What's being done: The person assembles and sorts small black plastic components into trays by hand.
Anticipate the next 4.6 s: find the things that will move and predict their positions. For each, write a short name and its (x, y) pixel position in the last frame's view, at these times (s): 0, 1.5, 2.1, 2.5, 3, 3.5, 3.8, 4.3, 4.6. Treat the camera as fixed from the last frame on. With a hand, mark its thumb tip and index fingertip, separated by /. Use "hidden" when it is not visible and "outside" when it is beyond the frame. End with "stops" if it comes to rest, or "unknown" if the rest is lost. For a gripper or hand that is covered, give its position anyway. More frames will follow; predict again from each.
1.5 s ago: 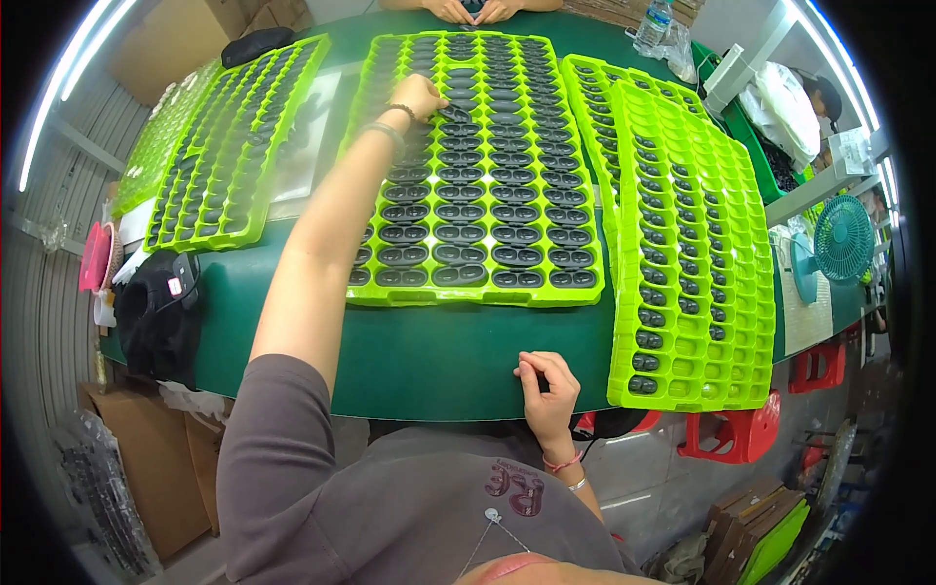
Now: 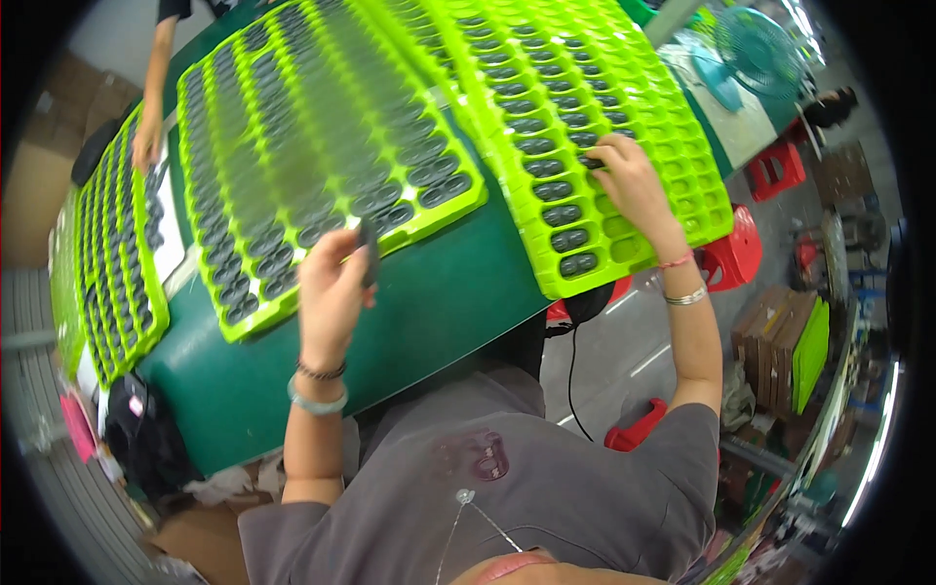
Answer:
black oval case shell: (367, 252) (420, 239) (414, 243) (424, 258) (429, 272) (427, 273) (423, 262) (433, 251) (416, 254)
black two-socket earbud insert: (597, 161) (446, 232) (414, 238) (423, 254) (427, 270) (425, 271) (420, 260) (430, 249) (411, 252)
left hand: (363, 245)/(369, 231) (426, 256)/(417, 225) (422, 256)/(410, 239) (420, 255)/(419, 245) (418, 268)/(415, 266) (411, 272)/(413, 262) (408, 268)/(408, 258) (408, 263)/(405, 253) (379, 243)/(408, 248)
right hand: (604, 173)/(597, 156) (470, 246)/(458, 233) (451, 266)/(437, 246) (448, 259)/(440, 244) (446, 264)/(441, 253) (444, 264)/(435, 253) (430, 261)/(426, 235) (422, 257)/(420, 242) (441, 227)/(415, 231)

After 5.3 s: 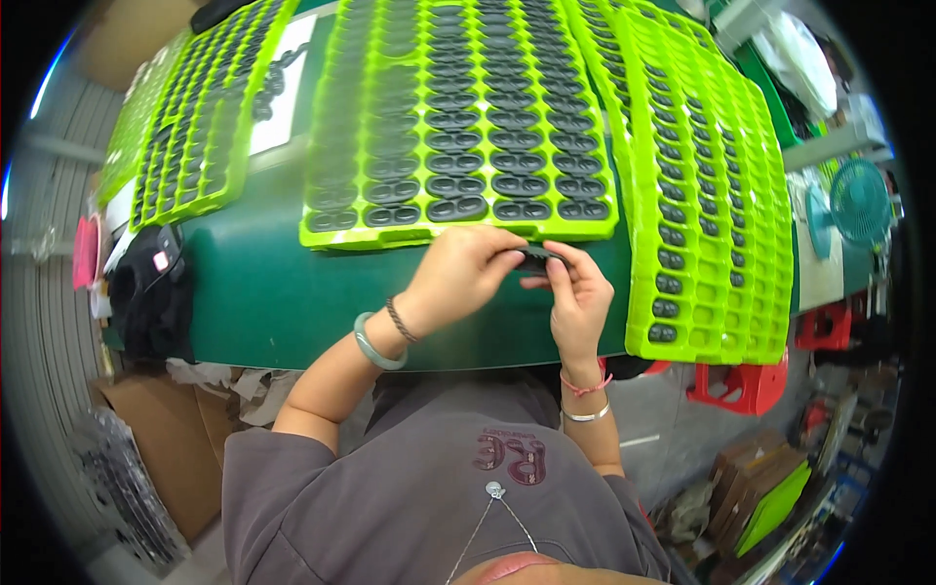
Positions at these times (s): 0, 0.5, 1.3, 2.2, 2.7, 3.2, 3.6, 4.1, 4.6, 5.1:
black oval case shell: (537, 260) (390, 51) hidden hidden hidden hidden hidden hidden hidden hidden
black two-socket earbud insert: (537, 257) (390, 50) hidden hidden hidden hidden hidden hidden hidden hidden
black oval case shell: hidden hidden hidden (544, 223) (538, 244) (540, 248) (539, 251) (533, 270) (535, 282) (541, 272)
black two-socket earbud insert: (709, 227) (709, 227) (709, 227) (713, 227) (684, 239) (570, 251) (546, 247) (538, 266) (539, 280) (544, 270)
left hand: (517, 257)/(523, 245) (378, 49)/(367, 47) (311, 67)/(309, 52) (521, 218)/(546, 223) (528, 247)/(545, 228) (541, 265)/(546, 236) (541, 270)/(546, 237) (533, 262)/(549, 251) (526, 273)/(529, 268) (526, 251)/(536, 265)
right hand: (552, 260)/(544, 243) (551, 301)/(552, 290) (594, 345)/(600, 336) (710, 240)/(715, 221) (689, 254)/(687, 243) (582, 278)/(577, 257) (561, 280)/(567, 265) (557, 280)/(563, 274) (559, 281)/(556, 270) (563, 265)/(550, 257)

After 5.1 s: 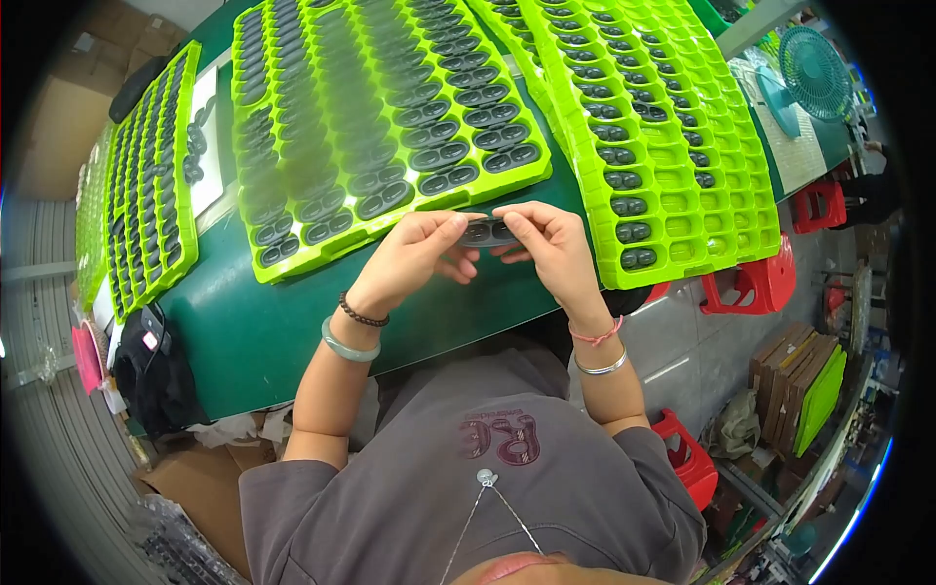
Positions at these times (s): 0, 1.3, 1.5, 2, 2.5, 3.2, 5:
black oval case shell: hidden hidden hidden hidden (358, 189) (460, 207) (466, 226)
black two-socket earbud insert: (651, 113) (651, 113) (651, 113) (651, 113) (644, 112) (549, 206) (466, 222)
left hand: (463, 217)/(482, 227) (253, 95)/(248, 90) (291, 74)/(291, 64) (276, 64)/(268, 55) (342, 198)/(355, 181) (436, 203)/(465, 198) (457, 223)/(466, 201)
right hand: (507, 218)/(494, 215) (516, 255)/(513, 244) (522, 265)/(521, 259) (687, 170)/(690, 150) (653, 123)/(656, 115) (560, 219)/(544, 196) (487, 246)/(492, 234)

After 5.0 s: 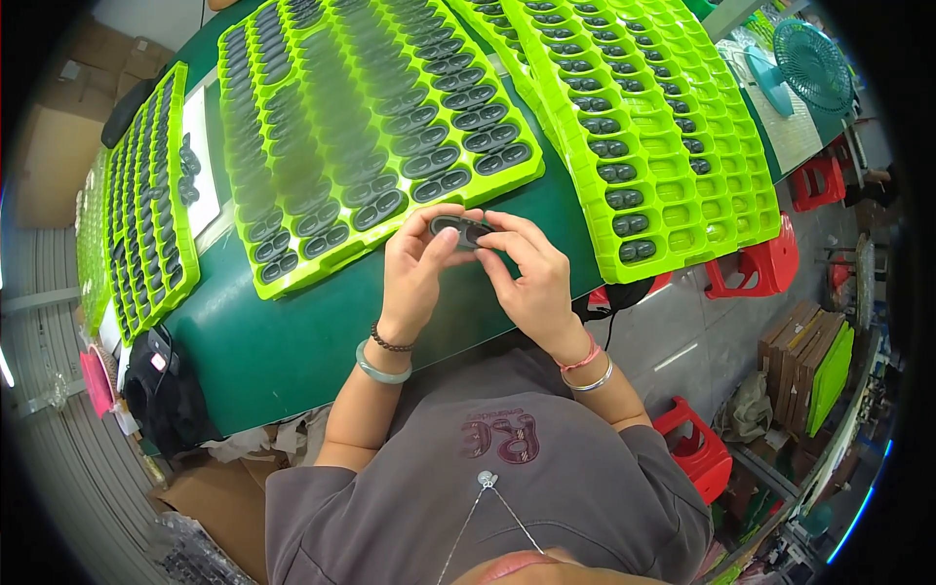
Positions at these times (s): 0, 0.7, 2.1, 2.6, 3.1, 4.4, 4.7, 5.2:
black oval case shell: (462, 233) (469, 253) (270, 80) hidden hidden hidden hidden hidden
black two-socket earbud insert: (462, 228) (469, 250) (272, 78) hidden hidden hidden hidden hidden
black oval case shell: hidden hidden hidden hidden (230, 130) (459, 207) stops
black two-socket earbud insert: (632, 85) (632, 85) (632, 85) (632, 85) (632, 85) (594, 136) (494, 209) (464, 208)
left hand: (453, 230)/(461, 207) (461, 249)/(463, 237) (255, 81)/(249, 84) (253, 111)/(249, 105) (237, 113)/(237, 107) (445, 211)/(460, 197) (464, 221)/(467, 198) (465, 226)/(464, 201)
right hand: (484, 251)/(489, 239) (493, 243)/(486, 230) (499, 274)/(497, 265) (499, 278)/(498, 269) (669, 183)/(672, 168) (611, 152)/(599, 144) (518, 228)/(510, 212) (497, 237)/(490, 218)

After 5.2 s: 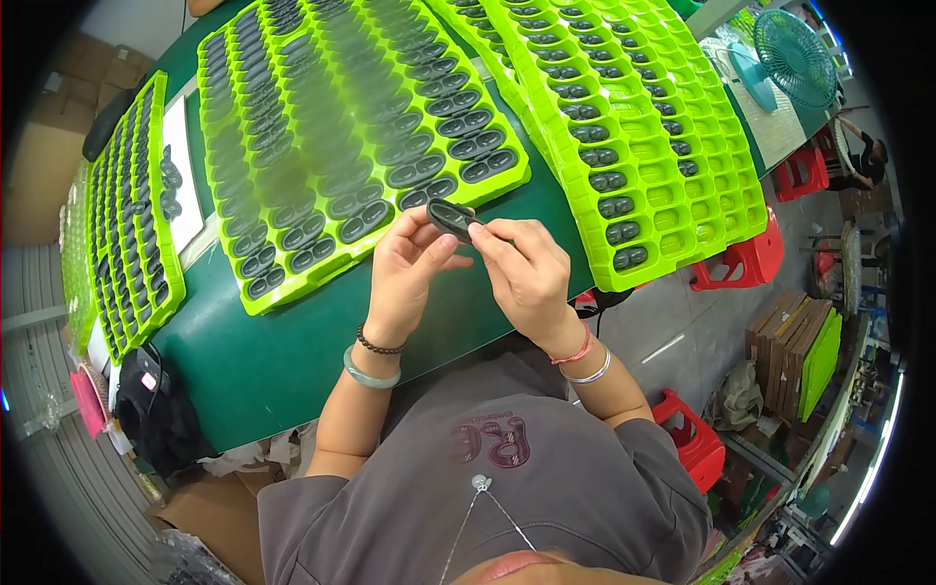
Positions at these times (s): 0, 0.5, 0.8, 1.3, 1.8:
black oval case shell: (450, 221) (452, 239) (458, 254) (456, 239) (211, 126)
black two-socket earbud insert: (452, 216) (453, 234) (458, 251) (455, 236) (211, 124)
left hand: (454, 235)/(451, 209) (443, 233)/(457, 216) (452, 247)/(452, 237) (431, 233)/(446, 228) (191, 135)/(189, 135)
right hand: (486, 246)/(479, 227) (483, 240)/(481, 225) (483, 247)/(478, 237) (486, 218)/(467, 221) (500, 273)/(496, 264)

